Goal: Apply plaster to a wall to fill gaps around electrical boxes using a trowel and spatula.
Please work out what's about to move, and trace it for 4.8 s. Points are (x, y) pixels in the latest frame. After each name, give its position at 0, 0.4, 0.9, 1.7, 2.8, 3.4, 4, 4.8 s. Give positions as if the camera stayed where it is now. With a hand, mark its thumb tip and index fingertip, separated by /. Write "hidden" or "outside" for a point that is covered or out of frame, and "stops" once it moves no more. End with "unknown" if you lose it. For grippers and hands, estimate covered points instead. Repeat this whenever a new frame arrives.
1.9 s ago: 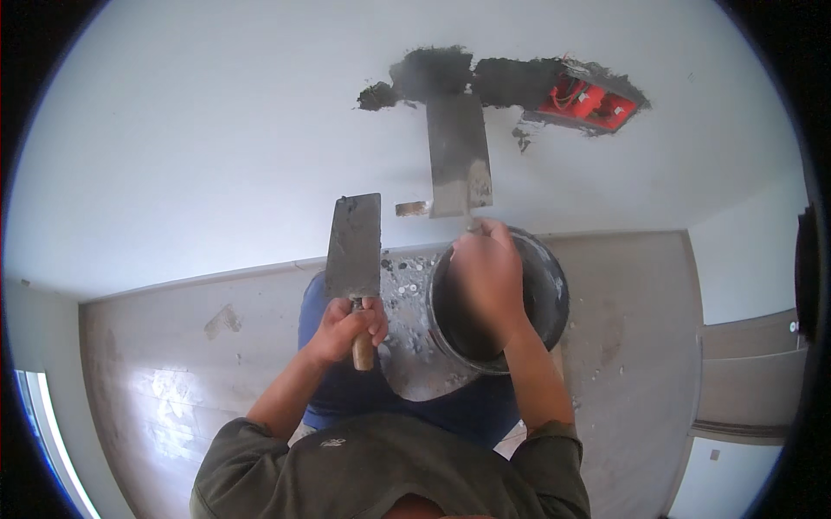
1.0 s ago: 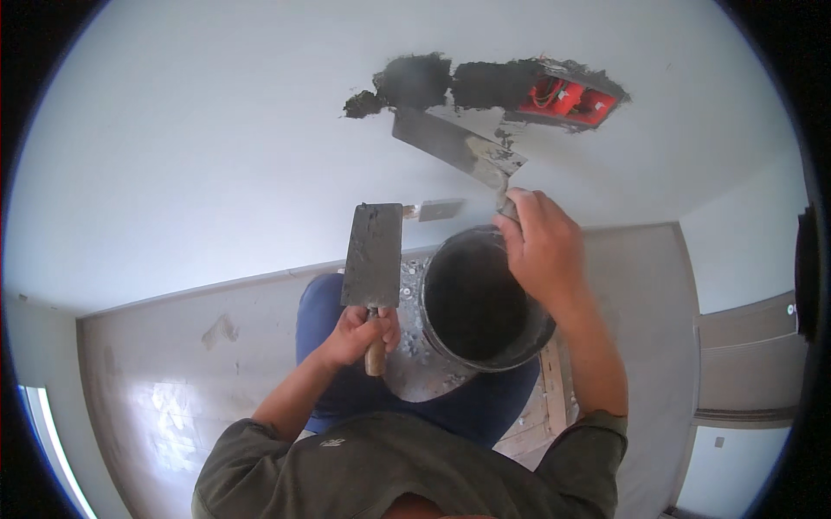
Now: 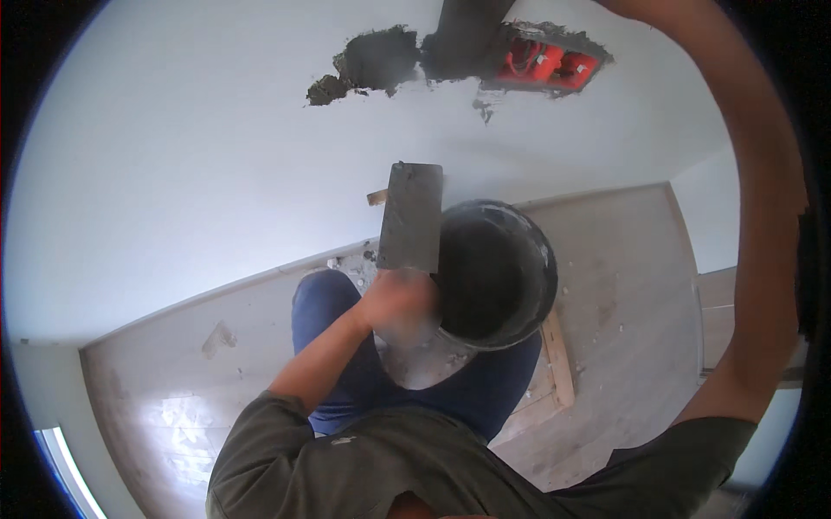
wide rectangular trowel with wooden handle: (410, 228) (417, 229) (412, 226) (424, 226) (425, 227) (424, 227) (424, 231) (428, 235)
narrow mortar-crusted trowel with wooden handle: (474, 22) (500, 12) (482, 12) (478, 19) (514, 13) (535, 28) (576, 119) (557, 75)
right hand: outside outside outside/(643, 12) outside/(656, 3) (653, 3)/(667, 15) (661, 24)/(680, 46) (617, 175)/(624, 162) (609, 134)/(612, 117)

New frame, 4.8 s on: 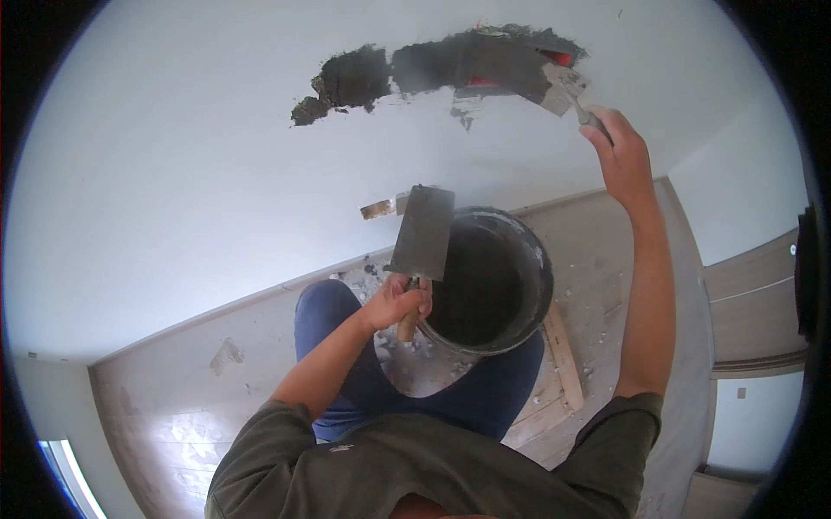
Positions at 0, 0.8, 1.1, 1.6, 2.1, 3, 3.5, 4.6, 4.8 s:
narrow mortar-crusted trowel with wooden handle: (532, 75) (533, 68) (547, 44) (533, 53) (529, 74) (490, 119) (474, 125) (486, 115) (499, 121)
right hand: (589, 127)/(591, 111) (592, 95)/(588, 75) (609, 84)/(606, 63) (594, 88)/(591, 65) (585, 105)/(583, 82) (506, 175)/(511, 167) (495, 182)/(502, 172) (505, 171)/(510, 161) (514, 174)/(520, 165)

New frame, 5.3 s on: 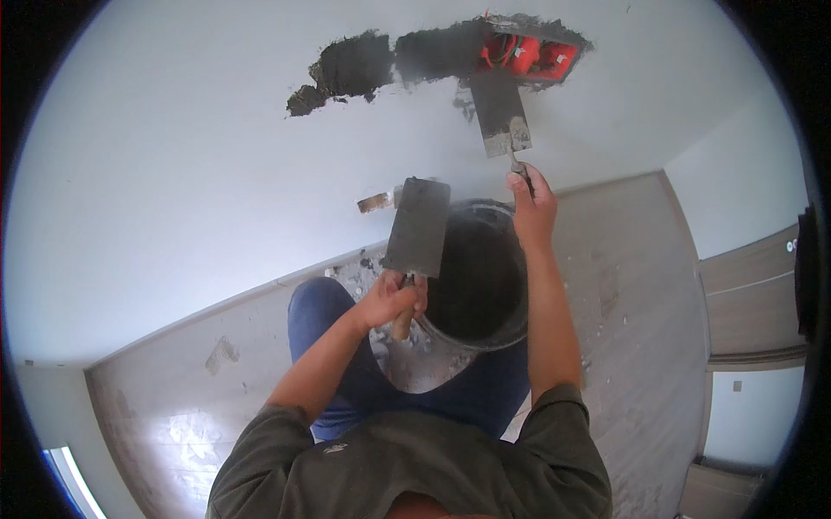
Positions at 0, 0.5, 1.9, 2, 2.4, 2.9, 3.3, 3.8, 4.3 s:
wide rectangular trowel with wooden handle: (417, 239) (417, 238) (218, 283) (219, 289) (234, 286) (253, 279) (284, 273) (288, 280) (294, 279)
narrow mortar-crusted trowel with wooden handle: (501, 121) (498, 118) (381, 122) (363, 119) (349, 132) (357, 167) (437, 133) (402, 136) (435, 150)
left hand: (418, 295)/(419, 286) (417, 295)/(418, 288) (261, 331)/(252, 324) (260, 334)/(253, 329) (270, 334)/(266, 327) (288, 333)/(285, 324) (315, 328)/(309, 321) (319, 333)/(314, 326) (326, 333)/(321, 326)
right hand: (513, 174)/(518, 167) (510, 177)/(515, 168) (384, 168)/(355, 162) (365, 163)/(338, 162) (349, 181)/(325, 182) (362, 223)/(347, 227) (440, 196)/(437, 189) (403, 196)/(394, 194) (447, 212)/(446, 205)

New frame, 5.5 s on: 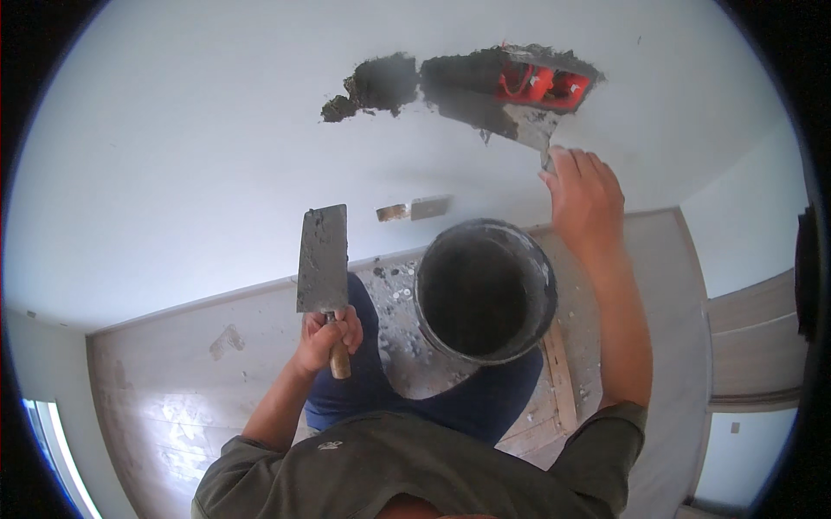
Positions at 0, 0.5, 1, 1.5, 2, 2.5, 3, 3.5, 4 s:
wide rectangular trowel with wooden handle: hidden (326, 272) (324, 272) (324, 273) (328, 272) (370, 283) (471, 288) (461, 273) (477, 315)
narrow mortar-crusted trowel with wooden handle: (505, 122) (514, 111) (535, 113) (545, 120) (559, 131) (555, 163) (508, 296) (562, 307) (521, 307)
right hand: (548, 174)/(558, 160) (554, 161)/(566, 149) (570, 162)/(583, 147) (579, 170)/(592, 155) (589, 185)/(600, 171) (597, 213)/(595, 200) (543, 327)/(532, 321) (557, 371)/(564, 357) (534, 356)/(532, 333)

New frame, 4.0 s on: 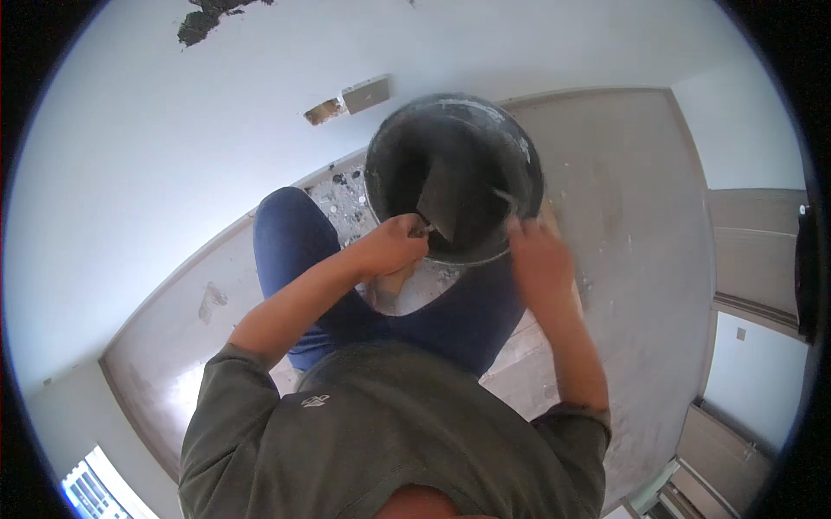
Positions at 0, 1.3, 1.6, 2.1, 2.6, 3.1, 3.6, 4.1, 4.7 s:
wide rectangular trowel with wooden handle: (444, 208) (334, 180) (333, 178) (329, 168) (339, 152) (407, 189) (456, 187) (418, 179) (378, 170)
narrow mortar-crusted trowel with wooden handle: (497, 192) hidden hidden (433, 194) (447, 192) (494, 175) (501, 204) (517, 191) (515, 192)
left hand: (423, 244)/(421, 241) (325, 236)/(330, 230) (324, 232)/(330, 224) (322, 222)/(329, 212) (330, 208)/(334, 197) (408, 241)/(405, 233) (461, 253)/(450, 239) (415, 236)/(409, 231) (388, 229)/(401, 231)
right hand: (522, 250)/(515, 222) (452, 183)/(455, 185) (449, 193)/(451, 195) (454, 197)/(458, 189) (491, 204)/(492, 188) (507, 248)/(516, 227) (488, 257)/(506, 253) (531, 252)/(521, 248) (545, 253)/(532, 251)

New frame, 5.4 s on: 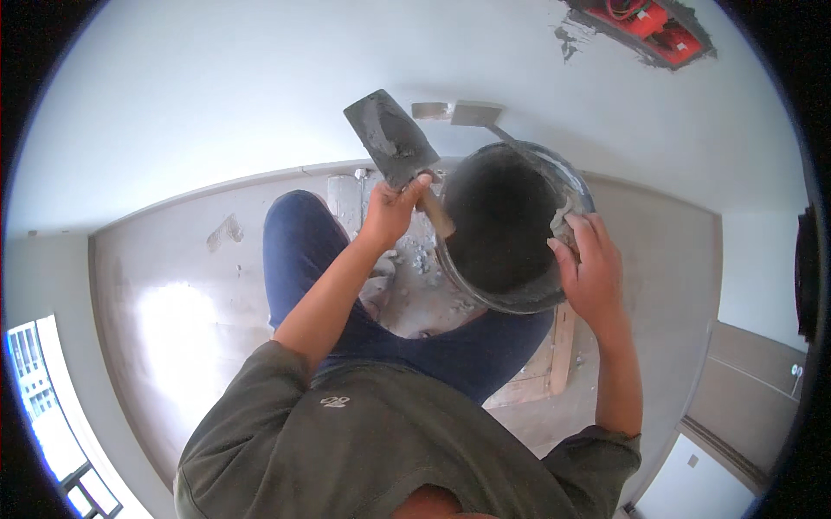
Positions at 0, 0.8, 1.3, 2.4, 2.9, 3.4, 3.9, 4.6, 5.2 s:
wide rectangular trowel with wooden handle: (396, 147) (383, 147) (435, 143) stops
narrow mortar-crusted trowel with wooden handle: (543, 174) (522, 143) (531, 141) (461, 141) (452, 114) (408, 153) (454, 141) (442, 108) (475, 120)
left hand: (425, 178)/(434, 182) (421, 154)/(421, 166) (461, 159)/(459, 158) (463, 164)/(461, 163) (463, 162)/(464, 147) (464, 168)/(463, 157) (464, 166)/(461, 162) (464, 166)/(462, 164) (467, 164)/(465, 151)
right hand: (557, 243)/(569, 220) (549, 209)/(556, 183) (554, 194)/(557, 171) (493, 181)/(495, 174) (496, 142)/(501, 146) (426, 209)/(437, 199) (495, 187)/(496, 174) (478, 126)/(483, 131) (514, 167)/(517, 158)

